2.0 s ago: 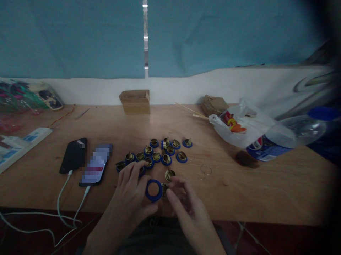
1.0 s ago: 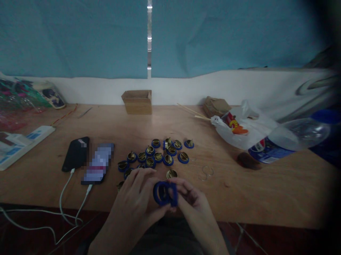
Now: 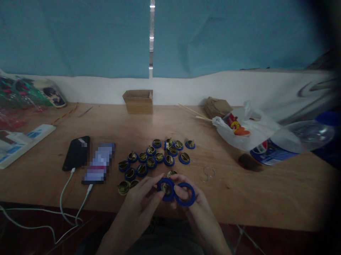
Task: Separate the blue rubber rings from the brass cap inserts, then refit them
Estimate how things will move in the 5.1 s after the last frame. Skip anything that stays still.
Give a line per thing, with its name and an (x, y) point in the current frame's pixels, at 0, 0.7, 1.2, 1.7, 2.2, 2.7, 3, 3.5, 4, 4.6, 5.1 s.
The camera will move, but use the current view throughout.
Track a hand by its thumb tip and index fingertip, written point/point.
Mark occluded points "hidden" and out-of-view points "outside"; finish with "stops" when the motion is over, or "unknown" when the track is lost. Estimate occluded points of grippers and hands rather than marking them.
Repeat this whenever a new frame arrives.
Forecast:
stack of blue rubber rings: (165, 189) (162, 186) (158, 184) (160, 188) (164, 192) (165, 194) (164, 193) (162, 193) (161, 192) (159, 193) (156, 195)
blue rubber ring: (184, 194) (182, 198) (178, 197) (167, 199) (171, 200) (173, 203) (172, 202) (170, 201) (169, 201) (167, 203) (169, 205)
left hand: (160, 193)/(167, 176) (161, 189)/(162, 173) (160, 190)/(158, 175) (157, 198)/(163, 182) (161, 202)/(161, 186) (166, 205)/(162, 186) (166, 203)/(163, 186) (164, 198)/(160, 189) (165, 198)/(161, 186) (161, 190)/(157, 188) (157, 189)/(154, 187)
right hand: (174, 185)/(170, 179) (173, 184)/(170, 180) (171, 186)/(167, 181) (169, 193)/(163, 179) (174, 196)/(160, 187) (173, 200)/(153, 189) (171, 198)/(161, 201) (168, 194)/(155, 189) (169, 195)/(156, 192) (167, 194)/(155, 190) (168, 202)/(169, 199)

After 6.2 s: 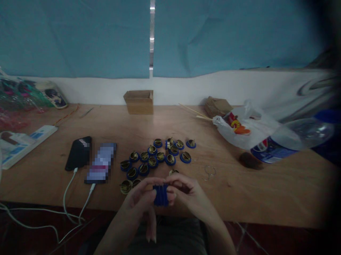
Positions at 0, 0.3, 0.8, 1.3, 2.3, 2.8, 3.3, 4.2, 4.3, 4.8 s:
stack of blue rubber rings: (161, 196) (160, 190) (162, 193) (161, 196) (160, 197) (160, 200) (162, 204) (161, 208) stops
left hand: (157, 188)/(163, 182) (152, 183)/(162, 175) (153, 187)/(165, 176) (158, 190)/(165, 174) (158, 194)/(166, 175) (158, 199)/(169, 177) (151, 196)/(171, 177) (146, 191)/(172, 181) (147, 192)/(173, 182) (146, 194)/(172, 186)
right hand: (166, 187)/(164, 184) (174, 183)/(168, 177) (166, 200)/(161, 179) (165, 206)/(159, 182) (161, 209)/(154, 190) (161, 213)/(154, 189) (162, 221)/(156, 194) (171, 233)/(159, 189) (169, 233)/(157, 191) unknown

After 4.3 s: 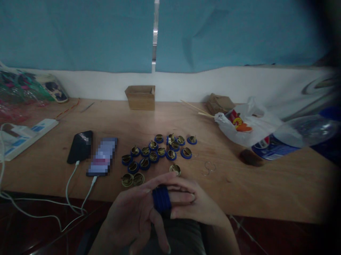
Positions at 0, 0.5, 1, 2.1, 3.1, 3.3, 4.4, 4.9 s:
stack of blue rubber rings: (161, 200) (160, 201) (163, 200) (171, 188) (211, 150) stops
left hand: (149, 184)/(174, 175) (148, 186)/(174, 179) (150, 182)/(173, 175) (137, 179)/(155, 174) (152, 184)/(155, 186) (152, 184)/(155, 187) (130, 180)/(129, 177) (130, 175)/(127, 166)

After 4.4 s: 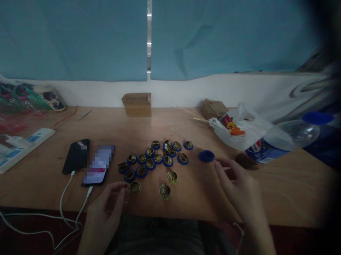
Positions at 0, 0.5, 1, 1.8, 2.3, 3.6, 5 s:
blue rubber ring: (130, 176) (130, 176) (132, 170) (154, 192) (159, 196) (159, 187) (155, 194)
brass cap insert: (130, 174) (130, 174) (132, 168) (155, 201) (160, 205) (159, 193) (155, 188)
left hand: (126, 190)/(125, 186) (126, 184)/(123, 175) (130, 168)/(129, 170) (154, 200)/(150, 180) (166, 214)/(156, 199) (149, 200)/(155, 189) (148, 198)/(148, 192)
right hand: (213, 162)/(213, 161) (152, 204)/(146, 208) (162, 204)/(157, 209) (165, 207)/(161, 188) (169, 203)/(168, 195) (167, 194)/(165, 188) (162, 199)/(160, 191)

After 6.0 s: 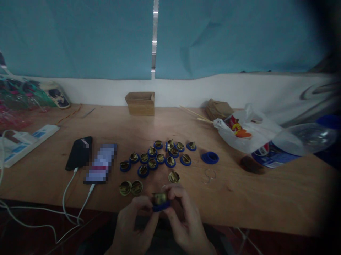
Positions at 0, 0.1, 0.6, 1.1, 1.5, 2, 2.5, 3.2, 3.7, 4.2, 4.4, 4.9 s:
blue rubber ring: (161, 206) (161, 206) (162, 213) (165, 215) (165, 233) (163, 220) hidden hidden (155, 187) (158, 191) (157, 194) (156, 195)
brass cap insert: (160, 198) (160, 197) (164, 204) (173, 196) (174, 193) (167, 198) (161, 206) (157, 200) (158, 204) (163, 211) (162, 213) (162, 215)
left hand: (152, 208)/(152, 204) (150, 208)/(152, 206) (155, 209)/(157, 211) (155, 209)/(160, 210) (166, 233)/(165, 208) (159, 199)/(173, 206) (156, 200)/(171, 205) (156, 207)/(158, 191) (163, 215)/(160, 194) (170, 226)/(166, 205) (167, 225)/(164, 206) (164, 217)/(166, 205)
right hand: (168, 204)/(167, 203) (167, 205)/(167, 204) (172, 204)/(168, 198) (182, 195)/(179, 199) (182, 197)/(182, 201) (175, 209)/(165, 210) (175, 214)/(164, 214) (163, 218)/(159, 212) (168, 215)/(163, 216) (167, 212)/(175, 227) (166, 213)/(178, 227) (167, 210)/(177, 225)

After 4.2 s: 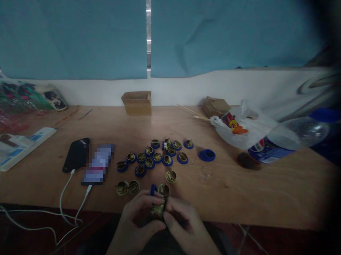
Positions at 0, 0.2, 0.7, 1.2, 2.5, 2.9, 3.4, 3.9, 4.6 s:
blue rubber ring: (153, 190) (153, 193) (151, 194) (150, 194) (143, 184) (144, 182) (142, 181) (157, 189) (167, 195)
brass cap insert: (159, 210) (158, 212) (157, 213) (157, 213) (155, 195) (152, 194) (149, 194) (149, 191) (150, 187)
left hand: (165, 224)/(162, 204) (162, 223)/(160, 205) (160, 216)/(162, 204) (154, 215)/(161, 204) (153, 201)/(156, 191) (150, 200)/(154, 184) (148, 197)/(154, 183) (153, 195)/(156, 182) (162, 201)/(160, 202)
right hand: (163, 211)/(170, 225) (161, 212)/(173, 225) (162, 208)/(173, 223) (161, 207)/(171, 223) (207, 174)/(204, 172) (174, 186)/(169, 188) (164, 183)/(158, 186) (167, 201)/(167, 180) (167, 209)/(166, 184)

